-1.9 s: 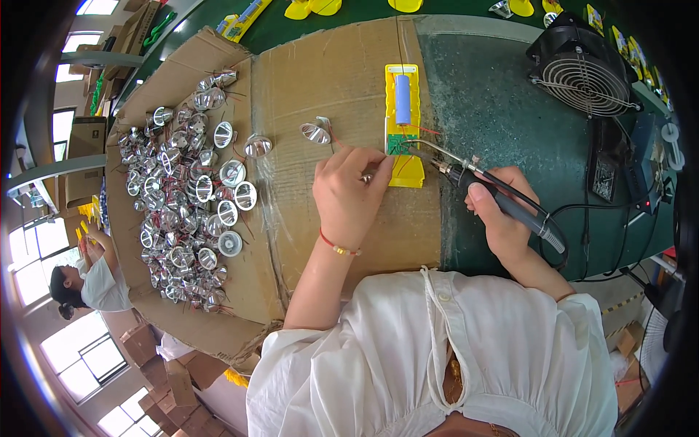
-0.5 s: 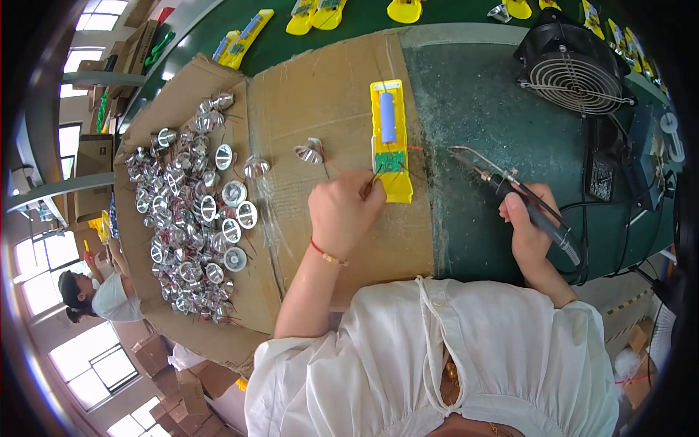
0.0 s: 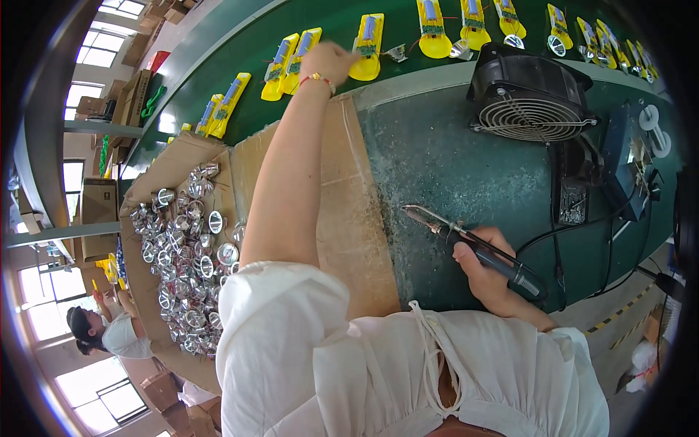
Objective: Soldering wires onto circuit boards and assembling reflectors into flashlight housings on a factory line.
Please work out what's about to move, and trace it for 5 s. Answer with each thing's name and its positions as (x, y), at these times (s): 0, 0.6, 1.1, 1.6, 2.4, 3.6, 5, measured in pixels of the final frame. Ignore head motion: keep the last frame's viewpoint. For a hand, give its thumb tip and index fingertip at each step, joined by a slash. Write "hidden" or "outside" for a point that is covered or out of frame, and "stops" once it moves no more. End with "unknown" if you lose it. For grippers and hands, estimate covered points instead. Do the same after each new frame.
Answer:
soldering iron with solder feeder: (486, 253) (482, 236) (478, 273) (456, 276) (471, 279) (453, 266) (494, 257)
yellow flashlight housing: (367, 47) (367, 47) (367, 47) (367, 47) (367, 47) (367, 47) (393, 70)
silver reflector with wires: (289, 213) (289, 213) (316, 257) (343, 257) (344, 268) hidden (385, 125)
left hand: (356, 50)/(343, 51) (298, 249)/(286, 237) (334, 240)/(330, 240) (362, 244)/(359, 242) (330, 238)/(327, 231) (365, 237)/(358, 240) (371, 83)/(361, 90)
right hand: (456, 244)/(466, 237) (470, 232)/(476, 225) (463, 268)/(470, 258) (432, 269)/(442, 260) (449, 270)/(457, 259) (432, 256)/(439, 250) (470, 245)/(477, 240)

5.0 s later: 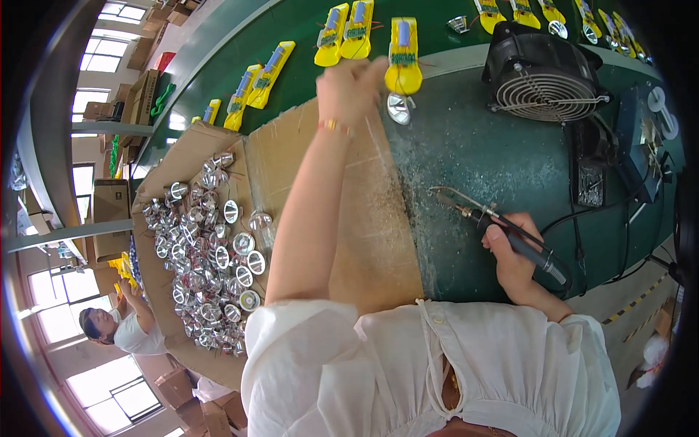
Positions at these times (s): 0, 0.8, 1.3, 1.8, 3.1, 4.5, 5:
soldering iron with solder feeder: (513, 239) (508, 215) (509, 231) (472, 254) (470, 253) (501, 237) (495, 232)
yellow flashlight housing: (403, 55) (452, 25) stops
yellow flashlight housing: (331, 35) (331, 35) (331, 35) (331, 35) (331, 35) (360, 200) (333, 46)
silver reflector with wires: (400, 107) (425, 50) stops
silver reflector with wires: (232, 211) (232, 211) (234, 208) (357, 267) (361, 267) (370, 268) (328, 87)
left hand: (382, 68)/(372, 76) (321, 235)/(302, 233) (244, 219)/(241, 210) (350, 238)/(349, 234) (360, 229)/(357, 237) (361, 234)/(357, 234) (317, 56)/(309, 56)
right hand: (489, 227)/(496, 222) (505, 212)/(505, 208) (497, 221)/(499, 217) (448, 252)/(456, 240) (443, 246)/(451, 235) (481, 225)/(488, 216) (469, 223)/(479, 217)

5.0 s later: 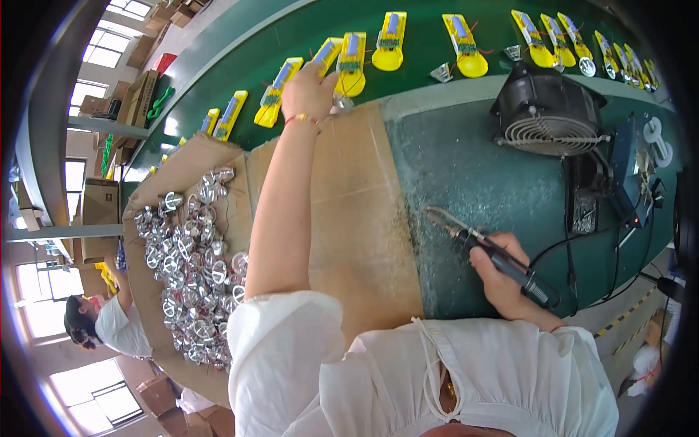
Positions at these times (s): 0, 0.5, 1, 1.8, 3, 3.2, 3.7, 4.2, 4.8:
soldering iron with solder feeder: (498, 259) (501, 261) (504, 240) (482, 282) (464, 274) (464, 273) (486, 268) (506, 256) (503, 263)
yellow flashlight housing: (351, 63) (363, 32) (395, 31) stops
yellow flashlight housing: (390, 40) (390, 40) (390, 40) (390, 40) (390, 40) (390, 40) (390, 40) (392, 178) (455, 57)
yellow flashlight housing: (324, 57) (324, 57) (324, 57) (324, 57) (324, 57) (324, 57) (324, 57) (324, 57) (366, 65)
silver reflector with wires: (342, 105) (366, 81) (387, 61) stops
silver reflector with wires: (263, 238) (263, 238) (263, 238) (351, 297) hidden hidden hidden (388, 258) (424, 76)
left hand: (334, 71)/(325, 71) (378, 64)/(380, 62) (370, 286)/(373, 268) (351, 260)/(353, 256) (371, 255)/(369, 258) (372, 255)/(371, 259) (371, 257)/(369, 260) (385, 210)/(380, 218) (365, 96)/(355, 68)
right hand: (473, 250)/(483, 244) (475, 255)/(486, 246) (489, 235)/(494, 227) (457, 274)/(466, 263) (436, 268)/(444, 260) (435, 266)/(442, 260) (466, 262)/(472, 252) (484, 247)/(489, 242) (476, 257)/(484, 249)

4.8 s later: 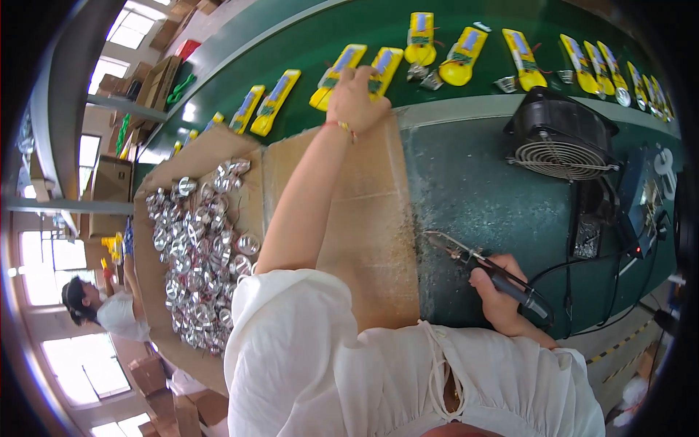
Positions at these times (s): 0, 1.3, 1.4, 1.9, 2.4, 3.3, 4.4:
soldering iron with solder feeder: (500, 279) (502, 275) (499, 279) (456, 289) (455, 281) (458, 289) (505, 275)
yellow flashlight housing: (383, 72) (371, 230) (371, 230) (371, 230) (371, 230) (371, 230) (396, 184)
silver reflector with wires: hidden (301, 289) (295, 282) (317, 293) (338, 303) hidden (380, 251)
silver reflector with wires: hidden (311, 236) (309, 236) (288, 235) stops
left hand: (380, 102)/(373, 74) (318, 252)/(309, 242) (292, 244)/(293, 241) (356, 260)/(354, 262) (365, 255)/(361, 260) (373, 260)/(368, 259) (386, 204)/(378, 206)
right hand: (474, 270)/(483, 264) (484, 262)/(488, 257) (482, 266)/(487, 259) (429, 282)/(439, 271) (430, 273)/(438, 266) (436, 281)/(445, 272) (484, 263)/(489, 258)

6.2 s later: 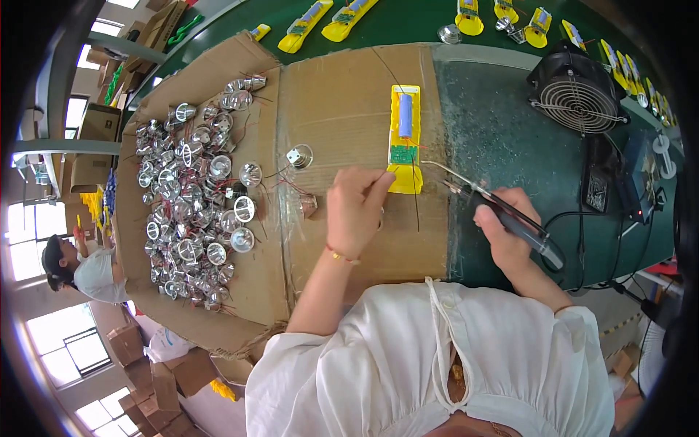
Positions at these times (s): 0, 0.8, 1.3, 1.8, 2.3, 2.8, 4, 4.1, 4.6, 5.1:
soldering iron with solder feeder: (507, 219) (495, 193) (507, 205) (495, 205) (507, 205) (527, 210) (530, 207) (530, 210) (514, 217) (488, 193)
yellow flashlight housing: (405, 139) (405, 139) (405, 139) (405, 139) (405, 139) (412, 134) (454, 25) stops
silver reflector with wires: (379, 219) (383, 208) (386, 200) (395, 198) (404, 196) (415, 193) (441, 37) stops
silver reflector with wires: (308, 204) (308, 204) (308, 204) (308, 204) (308, 204) (308, 204) (308, 204) (308, 204) (354, 200) (387, 196)
left hand: (386, 176)/(384, 177) (392, 162)/(389, 168) (389, 166)/(387, 167) (404, 172)/(395, 174) (405, 173)/(395, 174) (396, 165)/(392, 170) (279, 179)/(267, 188) (286, 184)/(276, 196) (356, 170)/(354, 169) (388, 159)/(385, 165)
right hand: (480, 206)/(488, 198) (469, 177)/(474, 178) (482, 190)/(486, 187) (470, 192)/(477, 190) (488, 189)/(489, 186) (510, 197)/(513, 194) (511, 192)/(512, 189) (509, 195)/(511, 192) (486, 203)/(492, 198) (459, 179)/(466, 175)

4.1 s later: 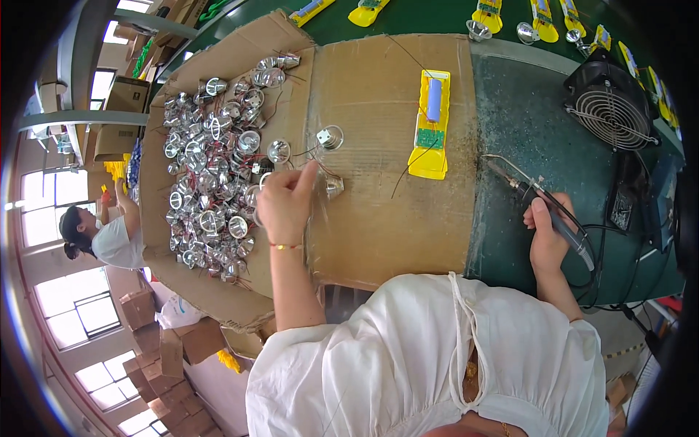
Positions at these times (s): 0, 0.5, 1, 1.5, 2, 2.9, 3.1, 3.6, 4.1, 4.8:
soldering iron with solder feeder: (555, 216) (539, 221) (516, 193) (529, 191) (524, 199) (533, 202) (543, 206) (543, 210) (546, 205) (544, 204)
yellow flashlight housing: (368, 11) (368, 11) (368, 11) (368, 11) (368, 11) (368, 11) (368, 11) outside outside outside
silver reflector with wires: (333, 187) (380, 185) (413, 185) (414, 183) (413, 184) (455, 38) (461, 10) stops
left hand: (312, 163)/(301, 175) (385, 156)/(383, 154) (418, 147)/(414, 153) (419, 145)/(410, 152) (422, 150)/(419, 147) (421, 157)/(418, 155) (410, 144)/(408, 143) outside (400, 5)/(390, 1) (422, 21)/(409, 26)
right hand: (536, 198)/(538, 195) (513, 203)/(519, 199) (488, 175)/(495, 172) (506, 174)/(509, 171) (500, 182)/(506, 178) (512, 184)/(516, 180) (522, 188)/(525, 185) (525, 191)/(529, 189) (527, 187)/(532, 186) (527, 184)/(531, 182)

